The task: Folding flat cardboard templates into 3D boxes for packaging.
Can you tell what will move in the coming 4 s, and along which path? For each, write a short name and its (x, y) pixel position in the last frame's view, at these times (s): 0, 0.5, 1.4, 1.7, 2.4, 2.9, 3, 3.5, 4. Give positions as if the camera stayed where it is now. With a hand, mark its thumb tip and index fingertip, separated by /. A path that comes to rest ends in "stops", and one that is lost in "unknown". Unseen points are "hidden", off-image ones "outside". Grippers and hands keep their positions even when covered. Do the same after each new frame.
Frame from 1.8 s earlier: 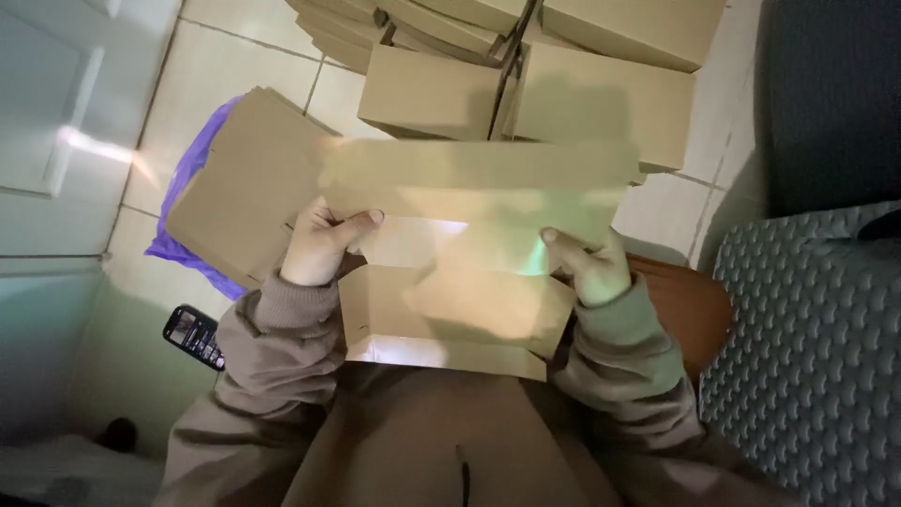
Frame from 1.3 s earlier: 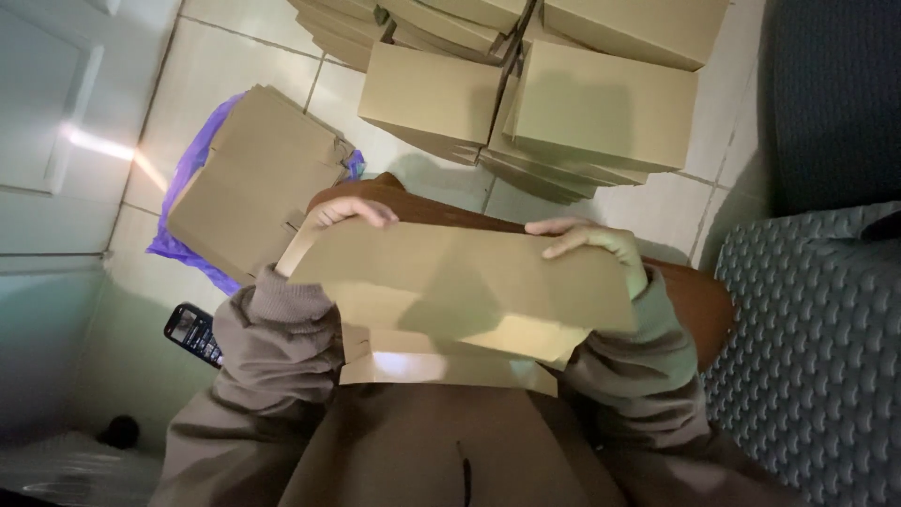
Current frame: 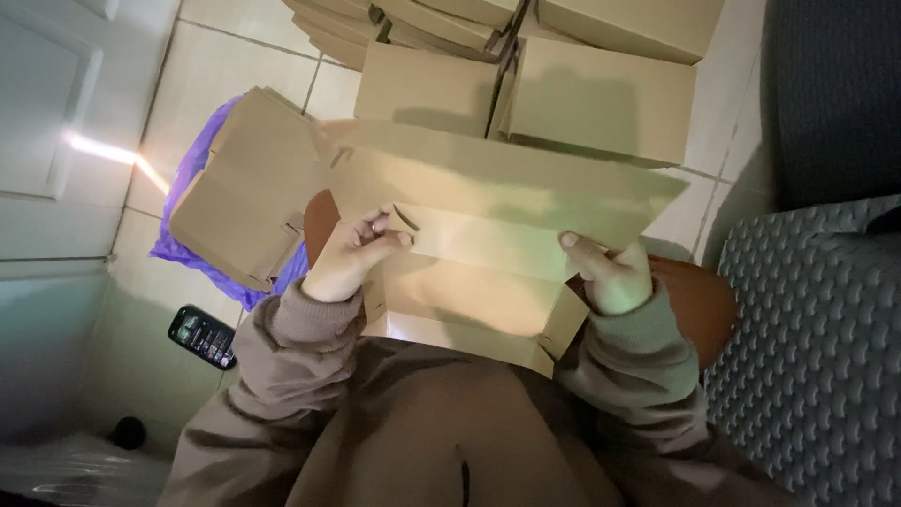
brown cardboard folding box: (486, 239) (473, 226) (553, 204) (513, 214) (512, 191) (487, 169) (491, 181) (532, 212) (595, 172)
left hand: (404, 239)/(401, 217) (398, 220)/(380, 228) (424, 279)/(444, 224) (432, 251)/(428, 243) (423, 230)/(418, 217) (394, 229)/(386, 211) (411, 227)/(400, 201) (427, 290)/(419, 234) (420, 299)/(433, 244)
right hand: (599, 250)/(589, 221) (612, 271)/(589, 208) (619, 263)/(630, 244) (541, 259)/(547, 249) (561, 272)/(565, 264) (531, 291)/(537, 269) (523, 300)/(530, 274) (534, 303)/(530, 306) (574, 280)/(580, 285)

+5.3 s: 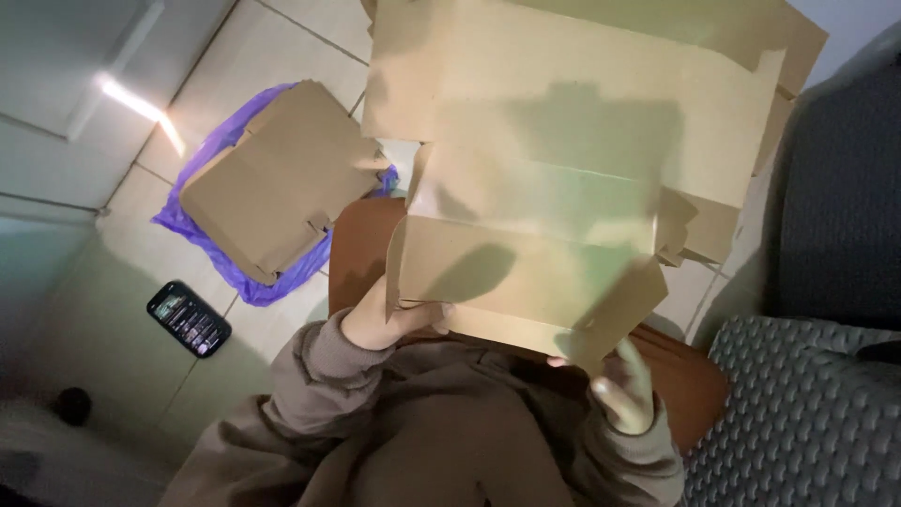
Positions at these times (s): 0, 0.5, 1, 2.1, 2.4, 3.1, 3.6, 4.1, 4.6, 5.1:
brown cardboard folding box: (549, 183) (613, 200) (598, 206) (615, 216) (599, 216) (562, 191) (557, 198) (529, 208) (581, 240) (666, 245)
left hand: (452, 308)/(448, 316) (461, 319)/(454, 319) (477, 310)/(473, 260) (476, 275)/(484, 249) (477, 262)/(487, 236) (420, 243)/(481, 258) (481, 268)/(481, 264) (434, 267)/(440, 258) (428, 284)/(406, 226) (774, 454)/(621, 239)
right hand: (597, 380)/(598, 321) (532, 335)/(544, 331) (564, 332)/(595, 302) (651, 378)/(731, 356) (547, 382)/(557, 350) (586, 315)/(569, 298) (563, 311)/(560, 294) (673, 331)/(670, 293) (622, 314)/(640, 280) (660, 406)/(696, 325)

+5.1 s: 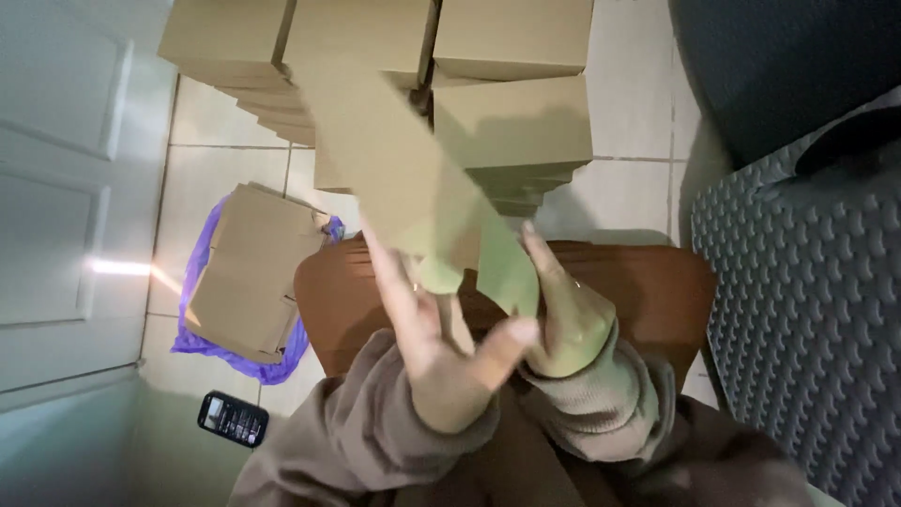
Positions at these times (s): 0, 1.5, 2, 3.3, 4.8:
brown cardboard folding box: (415, 190) (481, 221) (485, 226) (460, 360) (445, 278)
left hand: (525, 323)/(367, 205) (470, 289)/(472, 267) (486, 308)/(486, 272) (466, 314)/(464, 336) (473, 346)/(471, 311)
right hand: (515, 322)/(534, 237) (511, 303)/(549, 309) (512, 315)/(539, 310) (506, 348)/(485, 351) (540, 303)/(558, 242)

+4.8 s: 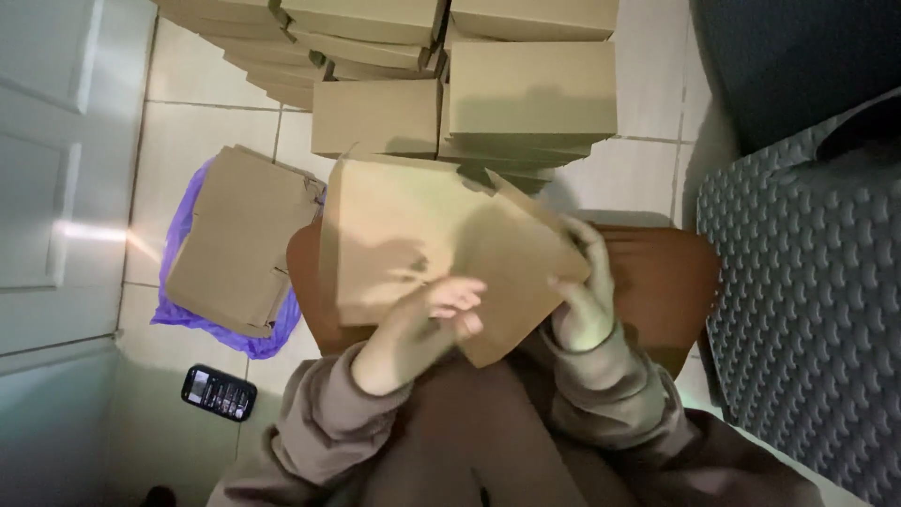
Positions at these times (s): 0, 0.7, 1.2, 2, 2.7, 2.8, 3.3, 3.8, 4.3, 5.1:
brown cardboard folding box: (453, 251) (422, 263) (429, 271) (421, 255) (473, 275) (466, 291) (453, 293) (447, 294) (417, 261) (437, 259)
left hand: (481, 321)/(478, 285) (463, 297)/(453, 263) (470, 306)/(464, 270) (461, 304)/(457, 278) (479, 319)/(476, 303) (481, 299)/(491, 308) (449, 309)/(461, 294) (462, 304)/(474, 295) (495, 327)/(496, 298) (451, 261)/(454, 265)
right hand: (553, 279)/(573, 217) (506, 342)/(494, 287) (487, 320)/(517, 311) (475, 337)/(483, 311) (514, 299)/(502, 284) (480, 333)/(480, 280) (505, 315)/(484, 312) (478, 328)/(477, 292) (465, 291)/(485, 255) (487, 269)/(489, 264)

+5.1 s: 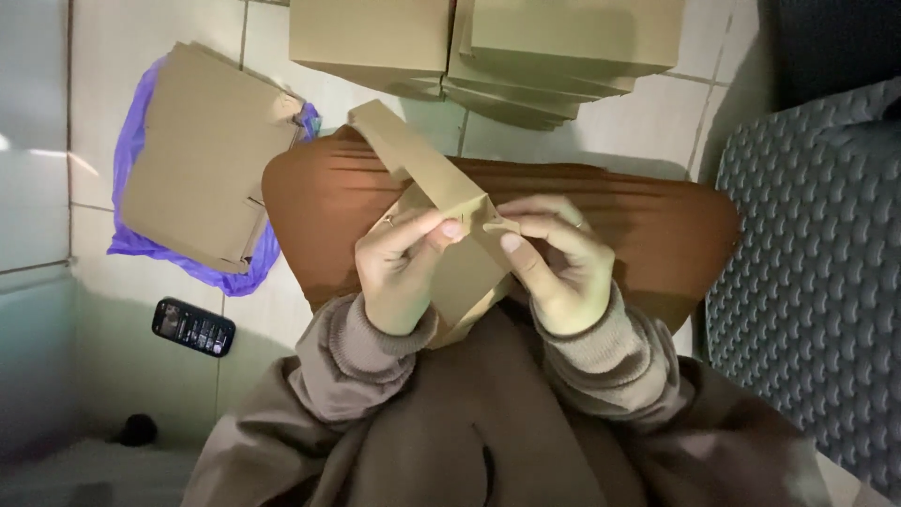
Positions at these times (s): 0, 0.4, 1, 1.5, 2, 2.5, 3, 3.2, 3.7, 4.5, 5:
brown cardboard folding box: (443, 218) (394, 207) (396, 198) (402, 184) (400, 218) (455, 225) (526, 256) (504, 256) (470, 253) (529, 247) (551, 252)
left hand: (460, 221)/(462, 226) (469, 234)/(464, 231) (470, 238)/(465, 233) (463, 233)/(463, 235) (456, 253)/(463, 245) (420, 239)/(435, 223) (383, 203)/(378, 161) (372, 183)/(371, 161) (413, 246)/(438, 239) (475, 303)/(473, 273) (488, 312)/(483, 290)
right hand: (503, 235)/(505, 229) (492, 238)/(487, 224) (497, 237)/(487, 221) (478, 247)/(479, 226) (482, 270)/(486, 249) (516, 240)/(541, 213) (666, 193)/(693, 145) (647, 183)/(665, 137) (546, 261)/(518, 238) (509, 274)/(521, 267) (500, 288)/(508, 287)

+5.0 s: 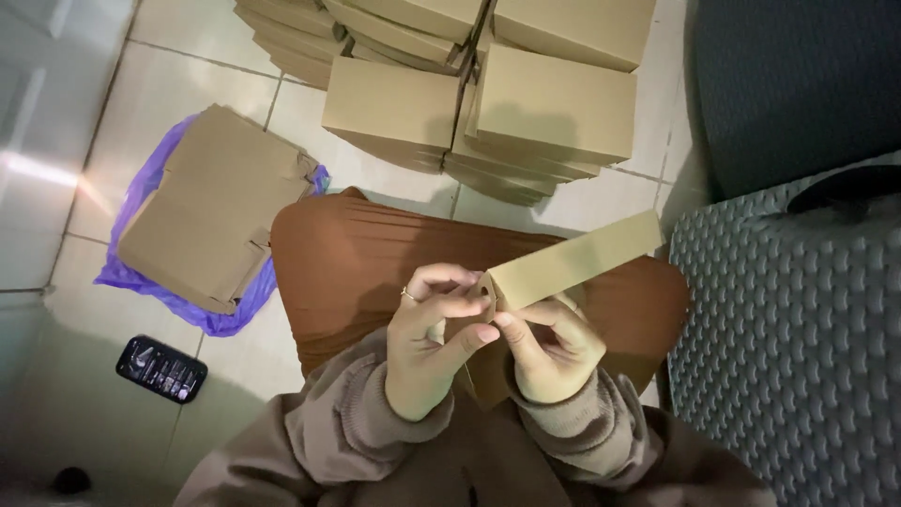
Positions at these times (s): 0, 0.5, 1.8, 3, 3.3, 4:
brown cardboard folding box: (542, 282) (548, 284) (490, 280) (444, 206) (450, 227) (423, 224)
left hand: (489, 329)/(485, 311) (494, 320)/(488, 305) (270, 232)/(347, 168) (423, 238)/(408, 184) (448, 243)/(412, 189) (367, 248)/(322, 177)
right hand: (498, 313)/(505, 312) (502, 313)/(511, 308) (612, 304)/(606, 263) (480, 321)/(502, 280) (474, 310)/(501, 263) (484, 269)/(516, 211)

